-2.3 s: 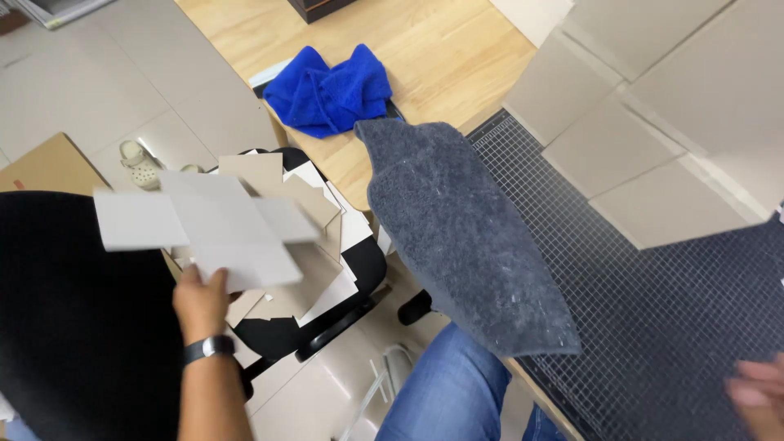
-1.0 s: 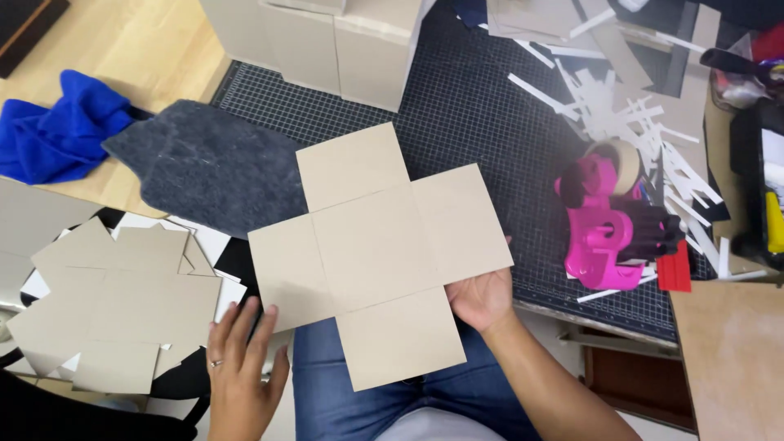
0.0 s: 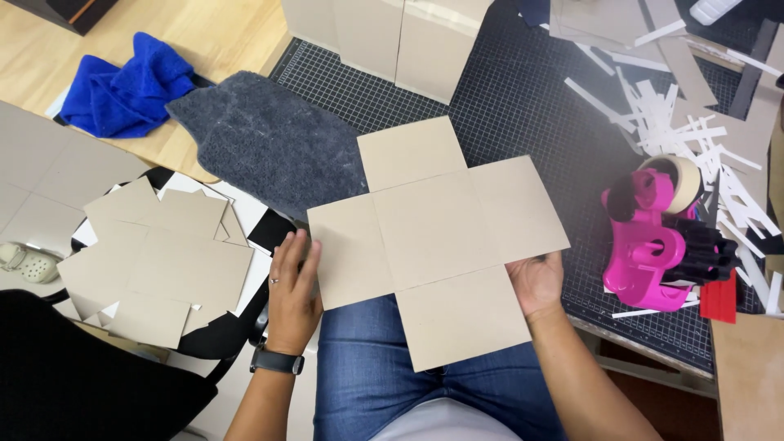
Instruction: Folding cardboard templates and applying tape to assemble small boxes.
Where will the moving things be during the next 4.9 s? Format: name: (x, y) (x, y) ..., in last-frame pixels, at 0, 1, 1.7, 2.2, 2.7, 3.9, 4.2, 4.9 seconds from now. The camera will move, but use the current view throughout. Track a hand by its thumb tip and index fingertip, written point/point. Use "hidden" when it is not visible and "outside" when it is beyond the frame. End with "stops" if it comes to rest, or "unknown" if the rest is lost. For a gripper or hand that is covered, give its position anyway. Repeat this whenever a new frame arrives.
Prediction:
cross-shaped cardboard box template: (435, 227) (545, 188) (555, 176) (598, 199) (561, 191) (581, 185) (565, 184) (619, 199)
left hand: (313, 273)/(319, 241) (440, 166)/(436, 148) (529, 189)/(480, 120) (647, 166)/(679, 144) (572, 241)/(643, 208) (580, 228)/(593, 193) (546, 207)/(589, 187) (640, 187)/(620, 163)
right hand: (524, 236)/(547, 195) (672, 200)/(701, 177) (606, 236)/(636, 210) (596, 253)/(620, 226) (567, 258)/(627, 229) outside outside outside

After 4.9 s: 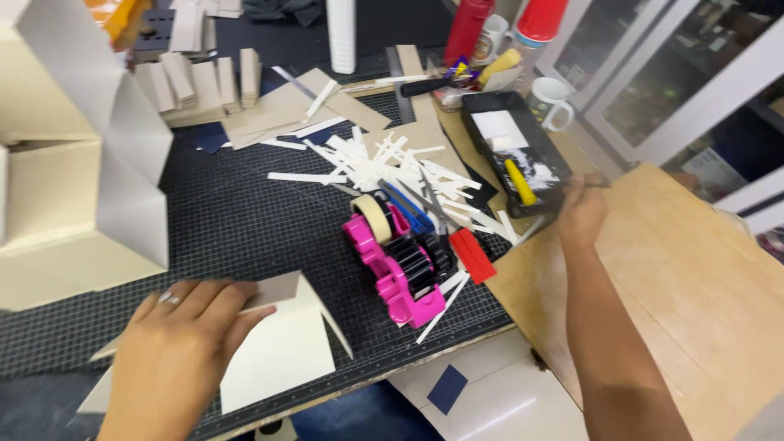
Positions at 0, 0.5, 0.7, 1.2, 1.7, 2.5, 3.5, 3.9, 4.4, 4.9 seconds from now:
cross-shaped cardboard box template: (263, 328) (244, 332) (238, 335) (236, 341) (239, 338) (239, 337) (245, 333) stops
thin dark glue brush: (590, 185) (596, 255) (438, 298) (405, 292) (402, 289) (411, 292) (416, 300) (418, 302) (453, 317) (456, 321)
left hand: (269, 309)/(246, 296) (267, 276)/(226, 290) (268, 270)/(228, 286) (270, 269)/(231, 281) (271, 264)/(232, 277) (270, 262)/(231, 278) (265, 261)/(234, 270) stops
right hand: (582, 176)/(575, 180) (569, 227)/(564, 235) (433, 296)/(424, 290) (397, 288)/(389, 288) (396, 286)/(387, 286) (413, 283)/(397, 291) (417, 293)/(399, 298) (419, 295)/(400, 299) (459, 303)/(439, 320) (463, 314)/(441, 317)

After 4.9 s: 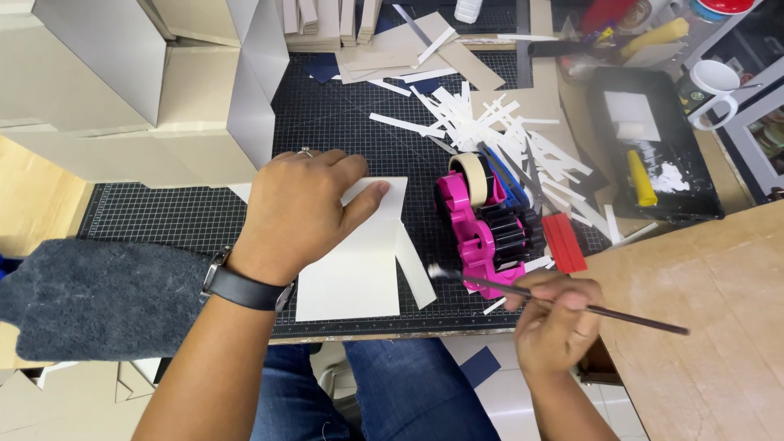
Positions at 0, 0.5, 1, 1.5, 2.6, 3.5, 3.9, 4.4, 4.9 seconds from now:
thin dark glue brush: (560, 301) (563, 318) (534, 286) (548, 286) (531, 252) (549, 274) (765, 260) (672, 225) (672, 225)
left hand: (383, 188)/(350, 189) (383, 187)/(347, 190) (383, 185)/(349, 188) (382, 187)/(348, 189) (384, 186)/(349, 188) (382, 187)/(348, 189) (377, 189)/(349, 188) (359, 194)/(345, 180) (379, 212)/(355, 203)
right hand: (573, 296)/(544, 293) (578, 309)/(544, 311) (542, 282)/(517, 279) (564, 273)/(533, 282) (543, 244)/(518, 246) (568, 259)/(535, 275) (769, 244)/(741, 235) (751, 244)/(745, 232) (440, 344)/(438, 222)

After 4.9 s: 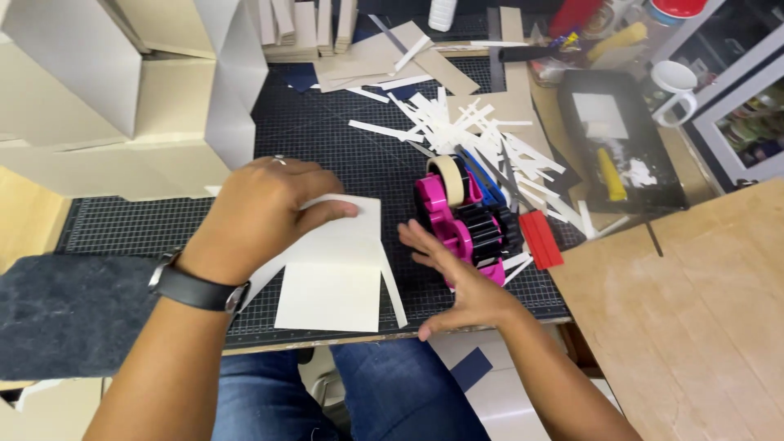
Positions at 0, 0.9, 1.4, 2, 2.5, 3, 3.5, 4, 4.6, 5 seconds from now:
cross-shaped cardboard box template: (333, 260) (307, 258) (312, 262) (315, 263) (316, 263) (316, 261) (317, 260) (312, 253) (323, 255) (318, 255)
left hand: (355, 213)/(332, 205) (354, 296)/(376, 254) (343, 298)/(381, 268) (332, 341)/(380, 323) (289, 364)/(351, 366) (200, 327)/(185, 308) (189, 312)/(177, 317) (188, 238)/(131, 204) (359, 215)/(388, 153) (362, 217)/(393, 161)
right hand: (421, 340)/(415, 222) (375, 349)/(384, 253) (373, 354)/(387, 256) (371, 352)/(384, 255) (374, 348)/(386, 252) (377, 345)/(390, 247) (373, 346)/(389, 247) (361, 325)/(379, 235) (379, 331)/(376, 230) (370, 327)/(378, 230)

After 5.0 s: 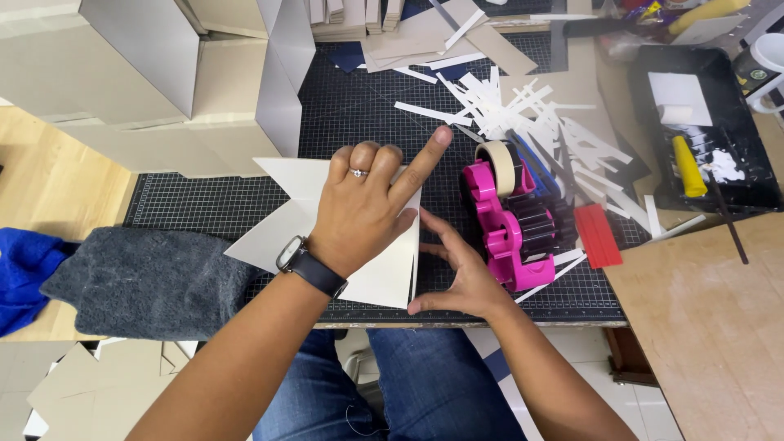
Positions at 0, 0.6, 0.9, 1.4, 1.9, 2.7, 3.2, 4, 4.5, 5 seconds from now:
cross-shaped cardboard box template: (361, 233) (343, 233) (338, 231) (341, 231) (342, 228) (345, 226) (346, 226) (346, 227) (350, 217) (352, 224)
left hand: (406, 197)/(444, 138) (398, 211)/(432, 193) (379, 249)/(404, 225) (359, 271)/(393, 241) (363, 272)/(393, 243) (372, 272)/(396, 240) (385, 282)/(398, 241) (392, 292)/(399, 242) (402, 274)/(408, 231) (404, 279)/(409, 236)
right hand: (409, 309)/(422, 211) (392, 307)/(418, 212) (391, 312)/(416, 214) (390, 307)/(421, 214) (388, 302)/(421, 212) (391, 299)/(425, 209) (393, 298)/(425, 210) (395, 300)/(433, 212) (397, 284)/(422, 220) (398, 290)/(422, 226)

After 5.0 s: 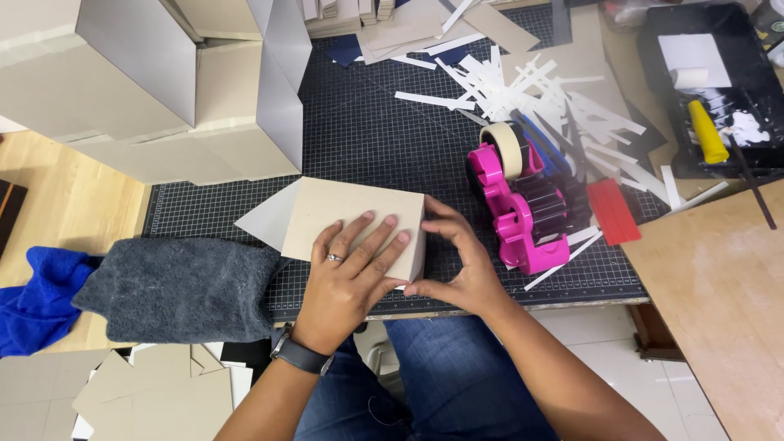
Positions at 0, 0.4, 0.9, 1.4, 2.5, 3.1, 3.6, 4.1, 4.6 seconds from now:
right hand: (404, 290)/(424, 225) (405, 287)/(420, 257) stops

